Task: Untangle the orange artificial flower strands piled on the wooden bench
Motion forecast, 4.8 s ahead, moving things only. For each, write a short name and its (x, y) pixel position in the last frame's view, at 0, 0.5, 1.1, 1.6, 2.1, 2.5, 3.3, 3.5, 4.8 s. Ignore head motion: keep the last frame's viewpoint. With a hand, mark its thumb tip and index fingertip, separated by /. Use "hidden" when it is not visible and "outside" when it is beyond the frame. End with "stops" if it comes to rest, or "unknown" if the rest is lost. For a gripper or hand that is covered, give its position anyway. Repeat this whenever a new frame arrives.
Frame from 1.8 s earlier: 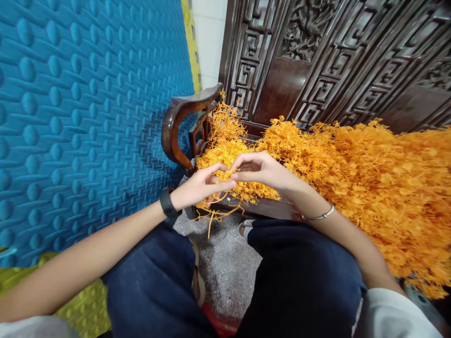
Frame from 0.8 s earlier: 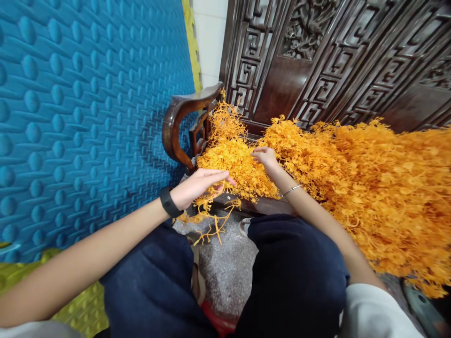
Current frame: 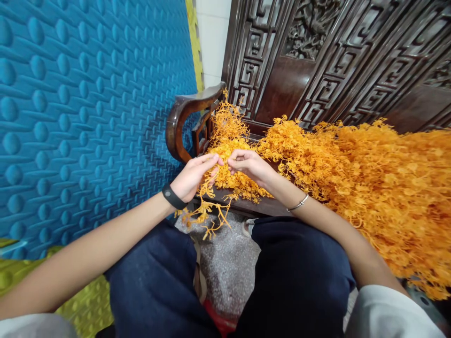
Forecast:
orange branching artificial flower strand: (207, 195) (216, 191) (202, 200) (203, 205) (205, 206) (206, 200) (206, 187) (204, 185) (213, 185)
left hand: (223, 157)/(224, 165) (225, 150)/(225, 158) (211, 154)/(225, 163) (217, 159)/(223, 172) (224, 158)/(232, 186) (227, 164)/(229, 184) (218, 158)/(213, 165) (215, 156)/(211, 163) (219, 163)/(221, 160)
right hand: (225, 162)/(231, 163) (244, 145)/(248, 146) (253, 156)/(251, 151) (212, 189)/(206, 191) (219, 178)/(222, 176) (223, 171)/(229, 164) (222, 154)/(227, 150) (218, 151)/(222, 154) (226, 161)/(226, 162)

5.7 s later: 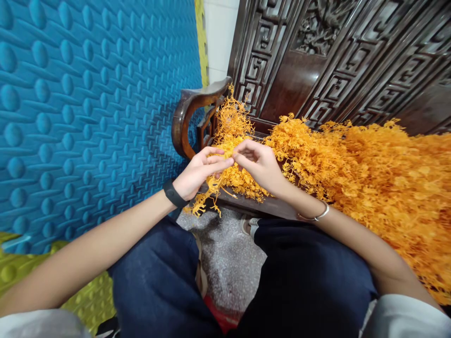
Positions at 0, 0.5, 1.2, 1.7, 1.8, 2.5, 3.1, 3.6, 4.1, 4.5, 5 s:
orange branching artificial flower strand: (213, 188) (214, 192) (212, 188) (194, 190) (197, 187) (209, 183) (200, 202) (202, 197) (202, 194) (196, 179) (194, 209)
left hand: (234, 160)/(225, 154) (235, 164)/(225, 166) (235, 148)/(226, 158) (208, 153)/(203, 163) (205, 153)/(204, 163) (212, 160)/(213, 162) (217, 169)/(209, 181) (212, 174)/(208, 168) (212, 167)/(211, 163) (216, 173)/(210, 160) (220, 166)/(208, 183)
right hand: (232, 156)/(235, 159) (227, 164)/(228, 161) (233, 149)/(240, 151) (260, 146)/(262, 145) (256, 147)/(259, 144) (203, 179)/(216, 177) (220, 163)/(227, 164) (254, 151)/(256, 145) (223, 168)/(218, 166) (210, 176)/(214, 172) (224, 159)/(231, 158)

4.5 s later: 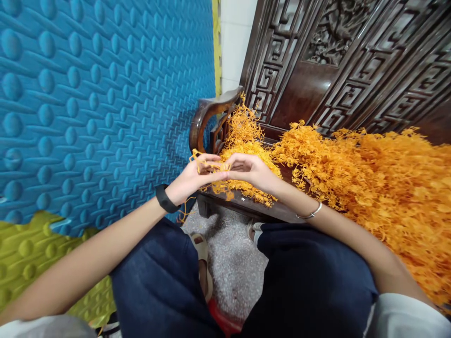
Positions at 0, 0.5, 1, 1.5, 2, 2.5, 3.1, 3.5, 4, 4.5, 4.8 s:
orange branching artificial flower strand: (210, 178) (207, 206) (216, 192) (216, 193) (210, 188) (208, 187) (226, 192) (229, 199) (227, 192) (217, 193) (219, 188)
left hand: (229, 173)/(223, 162) (232, 167)/(220, 182) (238, 157)/(224, 173) (228, 157)/(216, 171) (226, 161)/(224, 175) (217, 158)/(222, 171) (246, 189)/(243, 181) (246, 189)/(246, 195) (249, 176)/(243, 188) (239, 176)/(232, 187) (244, 171)/(242, 180)
right hand: (224, 176)/(226, 173) (236, 161)/(242, 160) (243, 154)/(247, 154) (262, 152)/(267, 153) (254, 157)/(261, 158) (234, 165)/(236, 168) (240, 173)/(241, 169) (245, 177)/(245, 168) (253, 171)/(263, 159) (280, 158)/(291, 154) (265, 160)/(260, 157)

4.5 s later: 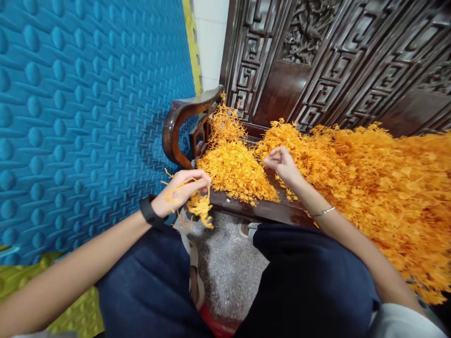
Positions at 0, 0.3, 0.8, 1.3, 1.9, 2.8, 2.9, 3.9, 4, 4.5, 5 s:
orange branching artificial flower strand: (195, 200) (197, 194) (204, 182) (199, 188) (187, 205) (178, 192) (179, 189) (204, 194) (204, 193) (204, 199) (205, 182)
left hand: (216, 180)/(210, 192) (223, 174)/(222, 183) (214, 150)/(225, 165) (212, 143)/(226, 152) (209, 157)/(204, 188) (183, 146)/(207, 176) (181, 145)/(206, 173) (234, 184)/(228, 182) (233, 185)/(227, 185) (226, 182)/(215, 188) (224, 168)/(214, 175)
right hand: (261, 157)/(271, 152) (248, 160)/(243, 157) (250, 159)/(243, 152) (205, 181)/(214, 173) (202, 183)/(216, 177) (245, 152)/(247, 145) (241, 153)/(242, 147) (221, 176)/(225, 169) (220, 177)/(225, 171) (217, 166)/(230, 168) (216, 147)/(226, 153)

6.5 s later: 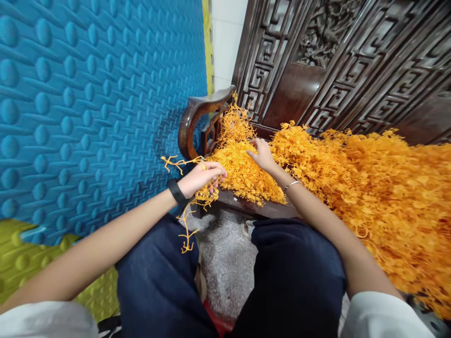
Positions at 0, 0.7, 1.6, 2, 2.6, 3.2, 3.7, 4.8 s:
orange branching artificial flower strand: (199, 190) (202, 185) (204, 186) (208, 193) (205, 194) (207, 178) (217, 189) (204, 182)
left hand: (225, 173)/(227, 178) (221, 160)/(226, 159) (228, 170)/(223, 157) (231, 174)/(227, 174) (229, 183)/(220, 187) (232, 161)/(223, 169) (248, 179)/(241, 180) (226, 168)/(222, 162)
right hand: (248, 151)/(248, 145) (228, 192)/(217, 171) (225, 172)/(233, 170) (230, 170)/(232, 170) (235, 173)/(239, 173) (232, 147)/(231, 142) (259, 152)/(258, 149) (242, 158)/(243, 159)

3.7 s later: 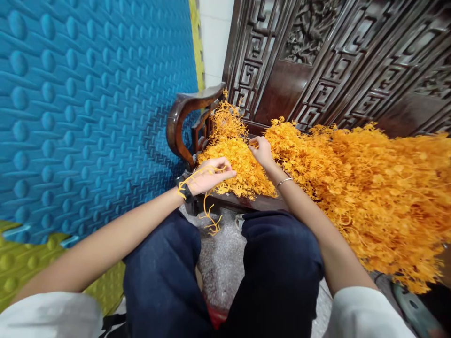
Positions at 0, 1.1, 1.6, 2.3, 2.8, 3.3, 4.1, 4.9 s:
orange branching artificial flower strand: (206, 184) (193, 177) (198, 170) (210, 182) (207, 196) (205, 198) (200, 190) (192, 194)
left hand: (235, 173)/(229, 175) (213, 163)/(210, 158) (212, 169)/(211, 145) (168, 216)/(215, 144) (229, 185)/(221, 185) (222, 172)/(210, 177) (223, 170)/(218, 177) (221, 205)/(221, 207)
right hand: (249, 148)/(247, 145) (229, 153)/(231, 154) (234, 149)/(238, 144) (235, 154)/(241, 153) (216, 176)/(221, 176) (218, 166)/(223, 164) (264, 133)/(265, 131) (244, 143)/(242, 144)

